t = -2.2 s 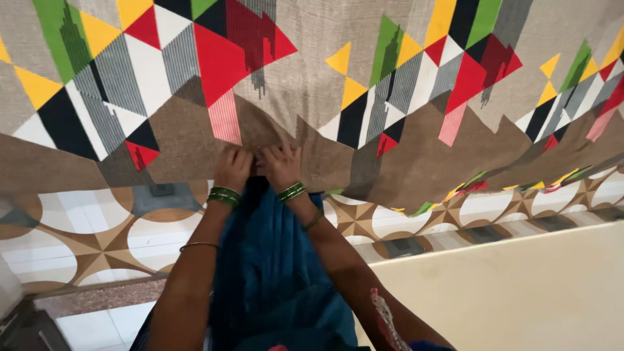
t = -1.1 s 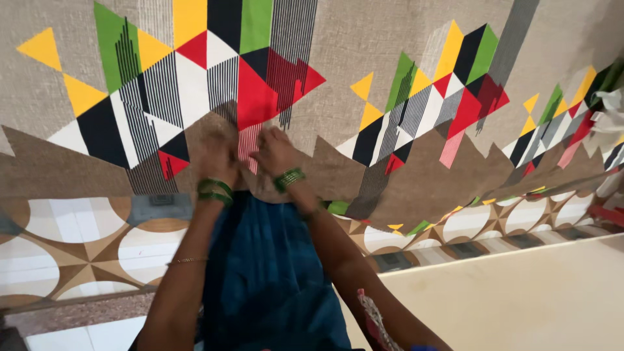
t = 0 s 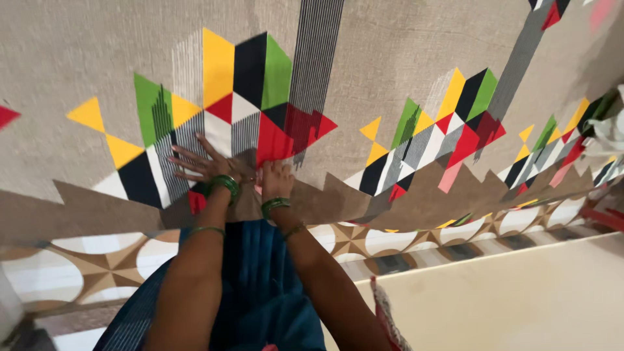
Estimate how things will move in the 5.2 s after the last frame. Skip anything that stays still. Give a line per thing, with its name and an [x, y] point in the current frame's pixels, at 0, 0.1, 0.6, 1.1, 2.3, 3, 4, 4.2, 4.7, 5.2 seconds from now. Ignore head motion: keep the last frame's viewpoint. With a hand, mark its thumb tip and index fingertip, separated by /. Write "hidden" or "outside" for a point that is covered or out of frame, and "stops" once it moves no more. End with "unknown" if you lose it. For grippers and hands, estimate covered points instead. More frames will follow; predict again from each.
brown geometric-patterned bedsheet: [331, 112] [326, 108] [324, 109] [331, 110] [238, 162] [277, 147] [264, 137] [268, 133] [279, 135] [285, 139]
left hand: [245, 164]/[189, 132] [247, 168]/[189, 136] [251, 162]/[191, 137] [249, 159]/[195, 138] [238, 185]/[207, 156] [211, 195]/[214, 187] [178, 188]/[183, 179] [202, 192]/[194, 177] [242, 183]/[250, 173] [235, 197]/[248, 181]
right hand: [260, 181]/[266, 168] [261, 174]/[266, 164] [268, 170]/[268, 162] [265, 179]/[269, 165] [272, 165]/[271, 153] [238, 184]/[246, 180] [204, 188]/[210, 184] [236, 183]/[246, 174] [277, 182]/[277, 187] [274, 185]/[273, 187]

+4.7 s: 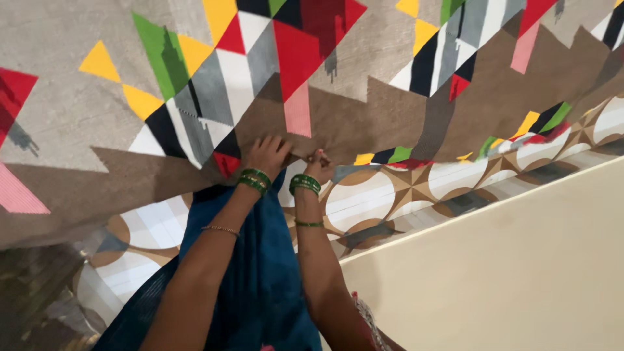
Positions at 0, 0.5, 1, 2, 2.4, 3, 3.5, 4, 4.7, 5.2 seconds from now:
brown geometric-patterned bedsheet: [312, 88] [321, 91] [321, 97] [371, 79] [388, 77] [397, 67] [408, 66] [368, 74] [371, 22] [385, 15]
left hand: [283, 153]/[289, 141] [279, 169]/[289, 149] [223, 136]/[202, 138] [234, 168]/[237, 179] [228, 155]/[234, 158] [182, 158]/[177, 154] [184, 138]/[162, 132] [173, 90]/[152, 100] [171, 95]/[148, 103] [176, 104]/[156, 110]
right hand: [321, 144]/[322, 149] [318, 148]/[317, 149] [337, 150]/[330, 145] [294, 156]/[280, 170] [286, 148]/[277, 162] [254, 146]/[246, 162] [243, 171]/[243, 181] [290, 88]/[308, 70] [288, 85]/[306, 63] [291, 92]/[308, 68]

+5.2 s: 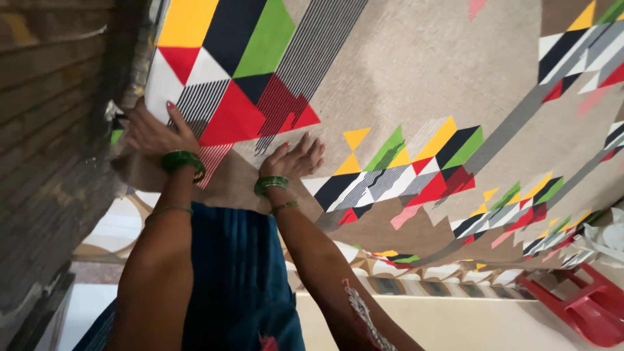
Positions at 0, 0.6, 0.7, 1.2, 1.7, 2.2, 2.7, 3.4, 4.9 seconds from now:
brown geometric-patterned bedsheet: [385, 127] [403, 112] [403, 117] [388, 134] [343, 169] [340, 191] [320, 181] [316, 161] [328, 173]
left hand: [170, 102]/[141, 97] [152, 96]/[119, 94] [153, 99]/[126, 97] [152, 90]/[124, 88] [141, 119]/[111, 99] [128, 116]/[146, 108] [124, 122]/[136, 112] [133, 133]/[148, 132] [134, 154]/[139, 155]
right hand: [286, 143]/[311, 132] [282, 141]/[307, 130] [284, 139]/[308, 127] [283, 140]/[308, 130] [274, 141]/[299, 130] [151, 189]/[171, 167] [215, 197]/[202, 192] [221, 173]/[198, 158] [211, 182]/[201, 176]

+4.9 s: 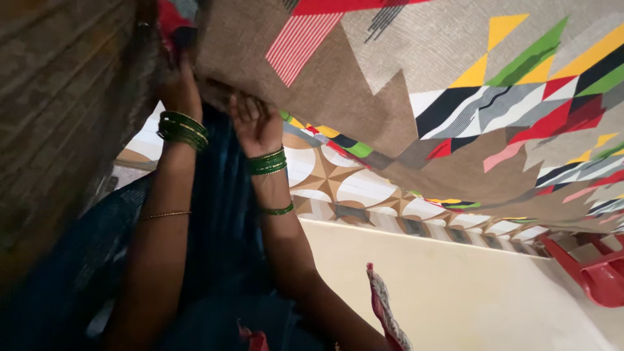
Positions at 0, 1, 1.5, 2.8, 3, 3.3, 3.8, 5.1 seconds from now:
brown geometric-patterned bedsheet: [409, 98] [427, 119] [422, 119] [485, 63] [488, 76] [486, 86] [461, 112] [360, 166]
left hand: [181, 52]/[186, 56] [330, 58]/[330, 22] [315, 44]/outside [279, 58]/[270, 24] [276, 61]/[267, 24] [258, 55]/[236, 18] [306, 81]/[274, 49] [336, 84]/[353, 69]
right hand: [267, 97]/[255, 89] [282, 117]/[310, 101] [458, 60]/[488, 64] [437, 54]/[475, 51] [439, 61]/[476, 60] [420, 73]/[455, 75] [379, 87]/[407, 70] [319, 158]/[338, 149]

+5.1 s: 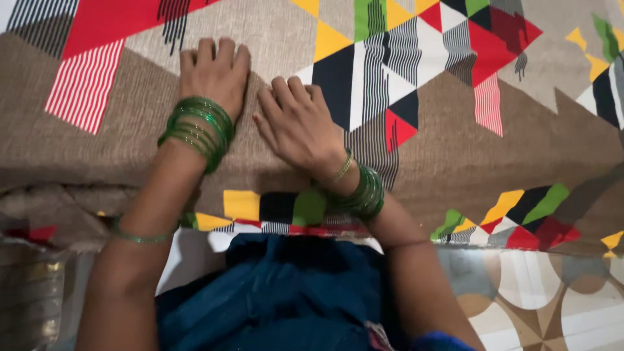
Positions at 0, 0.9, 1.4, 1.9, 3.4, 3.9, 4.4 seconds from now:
brown geometric-patterned bedsheet: [327, 122] [401, 122] [415, 114] [370, 132] [318, 105] [367, 115] [398, 115]
left hand: [241, 74]/[240, 52] [266, 57]/[263, 38] [265, 55]/[256, 34] [266, 60]/[255, 37] [217, 161]/[232, 90] [213, 193]/[254, 104] [213, 164]/[226, 85]
right hand: [259, 117]/[268, 96] [298, 162]/[277, 104] [266, 187]/[245, 132] [248, 179]/[228, 138] [223, 148]/[232, 121] [248, 153]/[243, 138] [237, 179]/[229, 148]

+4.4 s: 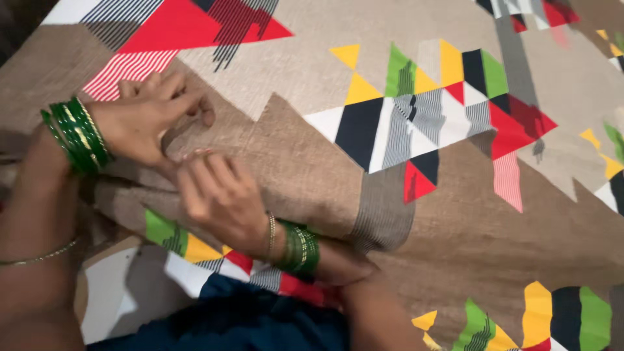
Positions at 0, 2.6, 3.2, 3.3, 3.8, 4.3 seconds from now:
brown geometric-patterned bedsheet: [371, 151] [279, 190] [287, 206] [289, 208] [300, 211] [293, 211]
left hand: [183, 178]/[208, 105] [158, 136]/[138, 112] [84, 214]/[67, 192] [73, 219]/[62, 198] [84, 180]/[71, 162] [138, 213]/[156, 203]
right hand: [192, 193]/[188, 161] [185, 176]/[175, 163] [191, 188]/[174, 164] [188, 189]/[171, 163] [188, 191]/[153, 161] [186, 196]/[151, 162]

